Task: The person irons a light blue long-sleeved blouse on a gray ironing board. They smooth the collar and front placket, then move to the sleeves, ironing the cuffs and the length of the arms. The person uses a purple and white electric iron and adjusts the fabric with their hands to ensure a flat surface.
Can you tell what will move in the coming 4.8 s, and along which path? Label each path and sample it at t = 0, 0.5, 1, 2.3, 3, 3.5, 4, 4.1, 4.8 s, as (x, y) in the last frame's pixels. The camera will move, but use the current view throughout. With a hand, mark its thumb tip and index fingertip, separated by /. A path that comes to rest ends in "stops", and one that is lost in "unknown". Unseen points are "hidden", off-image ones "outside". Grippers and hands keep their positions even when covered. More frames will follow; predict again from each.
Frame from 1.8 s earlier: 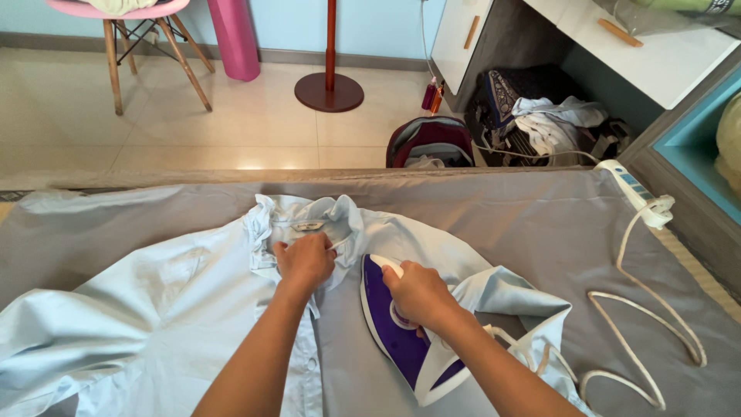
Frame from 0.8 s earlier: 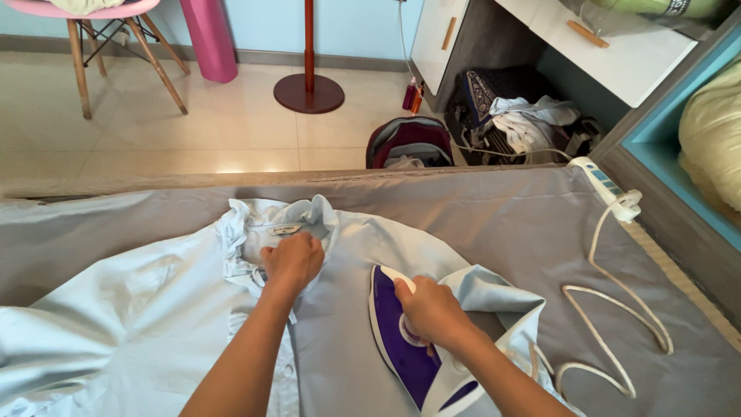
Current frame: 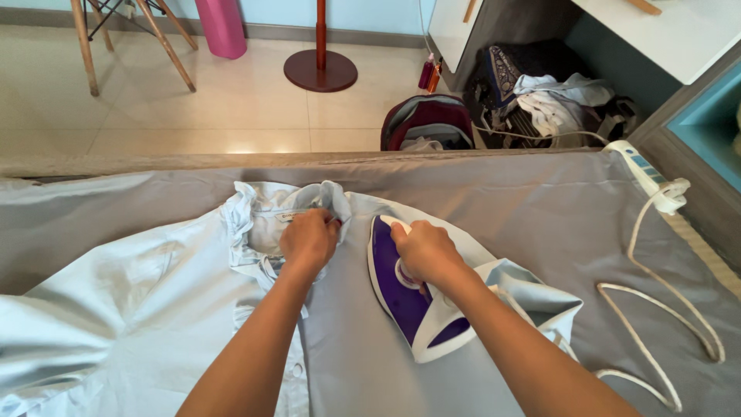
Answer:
purple and white electric iron: (415, 290) (416, 298) (410, 309) (408, 356) (391, 344) (372, 355) outside outside (364, 415)
light blue long-sleeved blouse: (301, 347) (302, 357) (307, 357) (304, 364) (297, 367) (287, 386) outside outside outside
left hand: (335, 222)/(330, 223) (350, 265)/(322, 243) (332, 244)/(322, 239) (318, 251)/(311, 243) (339, 240)/(311, 235) (308, 254)/(308, 259) (295, 298)/(296, 297) (291, 322)/(289, 324) (292, 401)/(290, 398)
right hand: (396, 224)/(411, 249) (393, 229)/(409, 266) (391, 241)/(405, 267) (386, 286)/(399, 315) (364, 270)/(380, 299) (347, 278)/(361, 313) (340, 347)/(359, 379) (343, 367)/(358, 395) (342, 345)/(365, 362)

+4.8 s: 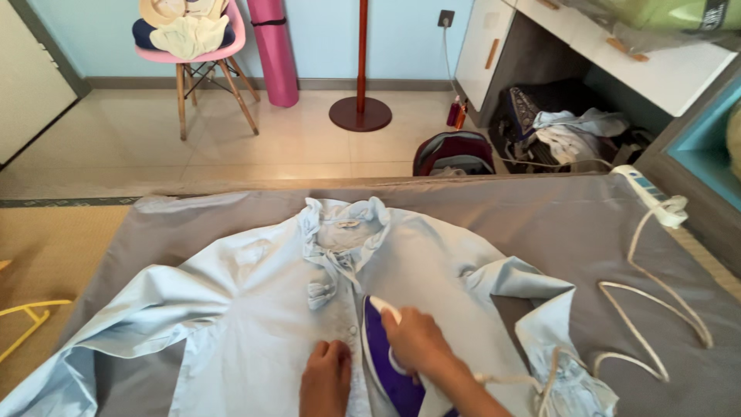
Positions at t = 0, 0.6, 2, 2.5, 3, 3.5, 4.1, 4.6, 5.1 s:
purple and white electric iron: (402, 365) (406, 342) outside outside outside outside outside outside outside
left hand: (346, 357)/(345, 355) (362, 391)/(356, 387) outside/(364, 403) outside/(337, 413) outside/(331, 392) outside/(341, 402) outside/(329, 407) outside outside
right hand: (386, 311)/(402, 329) (386, 283)/(397, 312) outside outside outside outside outside outside outside

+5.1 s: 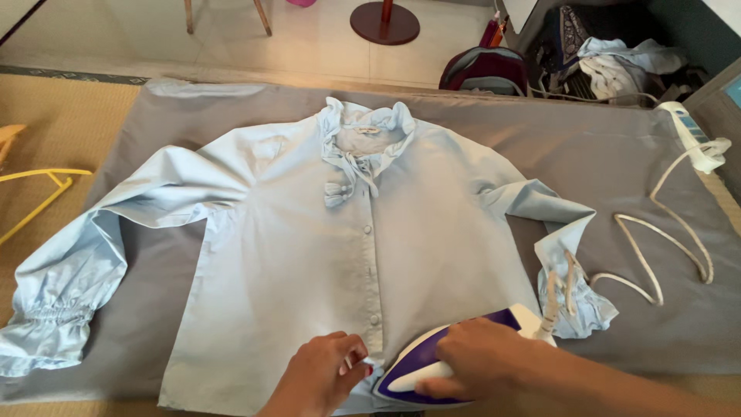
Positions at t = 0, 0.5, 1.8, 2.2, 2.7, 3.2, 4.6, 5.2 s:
purple and white electric iron: (457, 361) (468, 363) (461, 325) (444, 334) (480, 346) (446, 367) (460, 337) (452, 342)
left hand: (367, 372)/(361, 362) (367, 388)/(374, 388) (355, 370)/(361, 347) (362, 360)/(361, 348) (363, 351)/(360, 341) (371, 359)/(369, 347) (370, 356)/(370, 343) (380, 375)/(378, 360)
right hand: (424, 392)/(459, 375) (433, 389)/(465, 374) (426, 337)/(473, 327) (401, 349)/(441, 339) (449, 366)/(493, 354) (416, 399)/(460, 383) (426, 346)/(471, 339) (410, 350)/(453, 343)

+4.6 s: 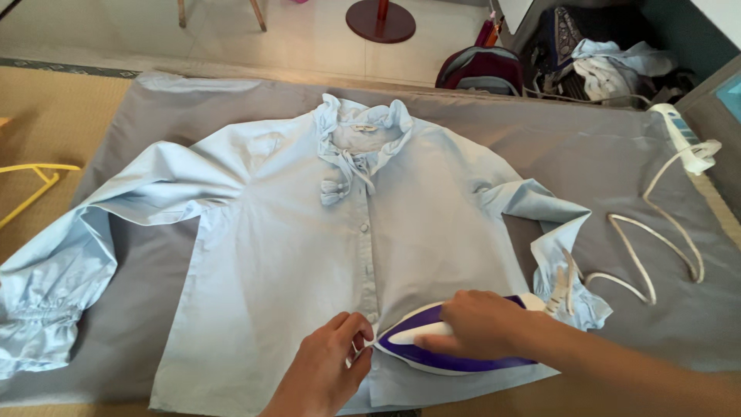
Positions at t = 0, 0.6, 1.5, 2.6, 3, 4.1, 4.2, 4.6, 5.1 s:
purple and white electric iron: (457, 336) (449, 341) (480, 356) (543, 355) (507, 324) (516, 303) (519, 294) (515, 298) (442, 303)
left hand: (368, 354)/(367, 341) (377, 373)/(375, 359) (377, 398)/(376, 394) (410, 388)/(411, 380) (421, 389)/(417, 388) (404, 312)/(409, 300) (405, 312)/(408, 294) (387, 292)/(373, 261) (361, 295)/(365, 262)
right hand: (423, 345)/(468, 338) (407, 349)/(450, 342) (443, 388)/(480, 369) (506, 336)/(535, 343) (477, 294)/(486, 283) (501, 251)/(521, 257) (507, 241)/(527, 247) (500, 241)/(514, 249) (422, 250)/(438, 259)

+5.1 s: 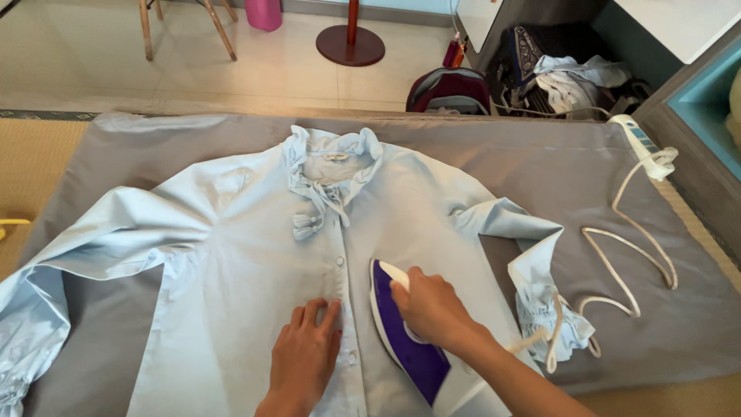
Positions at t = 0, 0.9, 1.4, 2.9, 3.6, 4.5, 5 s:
purple and white electric iron: (419, 338) (398, 343) (400, 350) (306, 379) (302, 372) (301, 376) (302, 339)
left hand: (335, 335)/(337, 300) (318, 346)/(314, 303) (257, 338)/(231, 300) (238, 343)/(151, 303) (198, 348)/(178, 352) (157, 327)/(153, 345) (156, 328)/(150, 348)
right hand: (395, 284)/(412, 290) (376, 291)/(397, 319) (405, 323)/(404, 355) (310, 343)/(298, 375) (313, 321)/(302, 351) (302, 326)/(303, 357) (293, 285)/(294, 314)

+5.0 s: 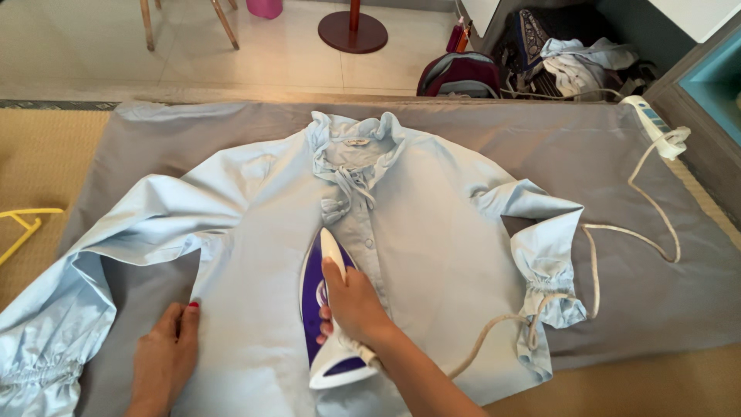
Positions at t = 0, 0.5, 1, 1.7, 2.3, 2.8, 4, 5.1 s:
purple and white electric iron: (336, 310) (337, 311) (341, 277) (349, 263) (341, 266) (336, 235) (342, 297) (334, 230)
light blue long-sleeved blouse: (373, 265) (373, 266) (375, 257) (372, 244) (374, 253) stops
left hand: (192, 307)/(187, 326) (222, 269)/(207, 279) (217, 242)/(201, 256) (361, 181)/(346, 179) (264, 185)/(267, 171) (203, 183)/(189, 170) (212, 259)/(197, 276) (207, 260)/(211, 264)
right hand: (325, 260)/(326, 288) (334, 271)/(333, 300) (340, 229)/(337, 261) (333, 248)/(334, 277) (336, 236)/(330, 264) (340, 188)/(330, 218) (340, 274)/(338, 296) (323, 183)/(322, 207)

